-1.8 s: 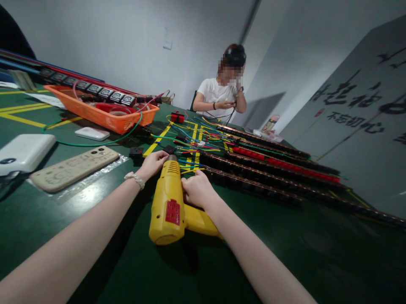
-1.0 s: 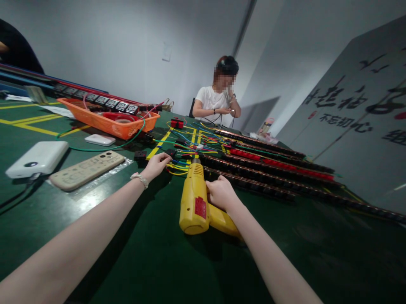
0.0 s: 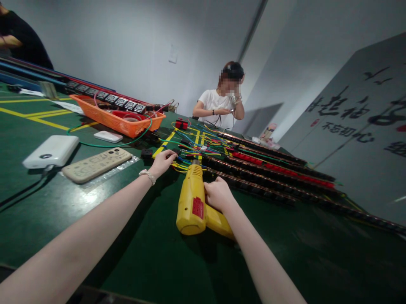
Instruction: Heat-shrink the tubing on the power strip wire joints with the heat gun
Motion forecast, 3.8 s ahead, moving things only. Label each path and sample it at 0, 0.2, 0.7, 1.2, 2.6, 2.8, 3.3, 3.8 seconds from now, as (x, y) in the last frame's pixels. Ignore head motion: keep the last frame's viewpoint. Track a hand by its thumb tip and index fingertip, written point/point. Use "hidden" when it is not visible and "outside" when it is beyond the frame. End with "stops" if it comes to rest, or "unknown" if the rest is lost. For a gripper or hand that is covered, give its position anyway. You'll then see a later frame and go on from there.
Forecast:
yellow heat gun: (195, 203) (186, 200) (176, 197) (190, 199) (192, 199) (184, 197) (171, 195) (186, 199)
right hand: (206, 193)/(205, 191) (197, 190)/(197, 188) (189, 188)/(189, 186) (201, 192)/(201, 191) (199, 193)/(204, 191) (191, 191)/(198, 189) (179, 188)/(186, 184) (195, 191)/(198, 189)

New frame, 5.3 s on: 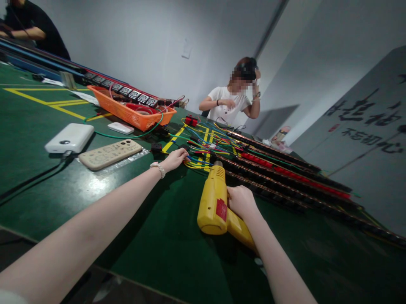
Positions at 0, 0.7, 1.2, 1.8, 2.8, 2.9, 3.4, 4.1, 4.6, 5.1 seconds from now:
yellow heat gun: (218, 203) (211, 204) (209, 205) (190, 198) (187, 196) (191, 198) (204, 203) (204, 202) (182, 195) (184, 196)
right hand: (228, 194)/(227, 196) (221, 194)/(221, 195) (219, 194)/(221, 195) (202, 189)/(204, 188) (200, 189)/(201, 188) (203, 191)/(205, 190) (216, 194)/(216, 195) (214, 194)/(216, 194) (195, 187)/(197, 186) (199, 188)/(198, 188)

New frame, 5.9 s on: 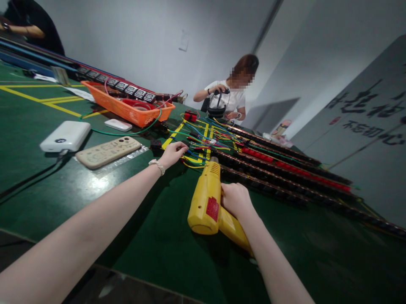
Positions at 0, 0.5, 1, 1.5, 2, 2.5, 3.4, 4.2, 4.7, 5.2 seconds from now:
yellow heat gun: (210, 202) (188, 194) (181, 191) (203, 199) (211, 200) (191, 193) (182, 191) (208, 201) (186, 195) (179, 191)
right hand: (221, 192)/(221, 192) (201, 185)/(202, 183) (195, 183)/(196, 181) (217, 191)/(216, 190) (223, 191)/(223, 193) (204, 187)/(205, 186) (197, 183)/(198, 183) (221, 192)/(221, 193) (201, 186)/(202, 187) (194, 184)/(196, 182)

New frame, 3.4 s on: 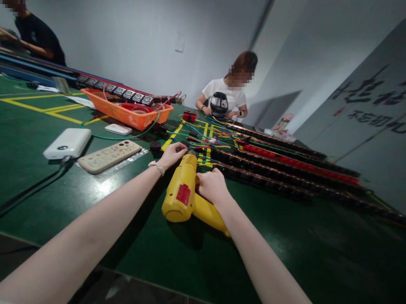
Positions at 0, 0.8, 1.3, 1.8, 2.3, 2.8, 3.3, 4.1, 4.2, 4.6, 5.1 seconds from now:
yellow heat gun: (183, 192) (210, 200) (188, 195) (181, 191) (207, 199) (214, 200) (193, 194) (188, 191) (195, 192) (218, 197) (221, 200)
right hand: (198, 183)/(199, 182) (223, 190)/(223, 191) (202, 186)/(204, 186) (196, 183)/(197, 182) (219, 190)/(219, 191) (225, 190)/(223, 191) (205, 185)/(206, 186) (202, 183)/(202, 183) (208, 184)/(208, 185) (229, 189)/(228, 190) (231, 190)/(228, 192)

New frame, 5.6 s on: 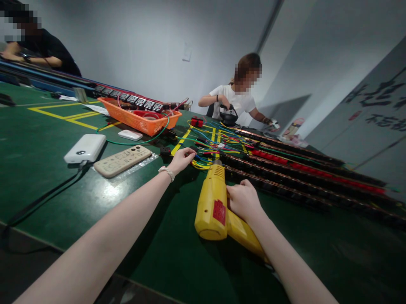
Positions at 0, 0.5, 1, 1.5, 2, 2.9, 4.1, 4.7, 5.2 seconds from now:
yellow heat gun: (216, 205) (199, 198) (197, 197) (219, 203) (224, 204) (194, 196) (225, 204) (214, 201) (195, 197)
right hand: (228, 195)/(228, 197) (211, 189)/(212, 190) (210, 188)/(210, 188) (230, 193)/(229, 195) (235, 194)/(234, 196) (207, 188)/(208, 187) (236, 195)/(236, 197) (226, 192)/(226, 193) (208, 188)/(207, 188)

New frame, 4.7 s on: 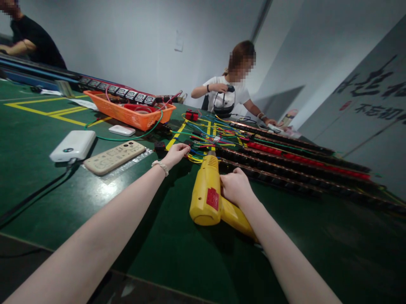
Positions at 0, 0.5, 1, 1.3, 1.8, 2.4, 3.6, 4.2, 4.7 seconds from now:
yellow heat gun: (211, 193) (191, 190) (204, 193) (217, 194) (213, 190) (192, 186) (209, 192) (187, 187) (188, 186)
right hand: (222, 184)/(222, 186) (204, 181)/(204, 181) (216, 185)/(216, 185) (228, 186)/(228, 187) (223, 185)/(225, 184) (205, 181)/(205, 178) (222, 185)/(223, 186) (201, 179)/(202, 178) (202, 179)/(202, 179)

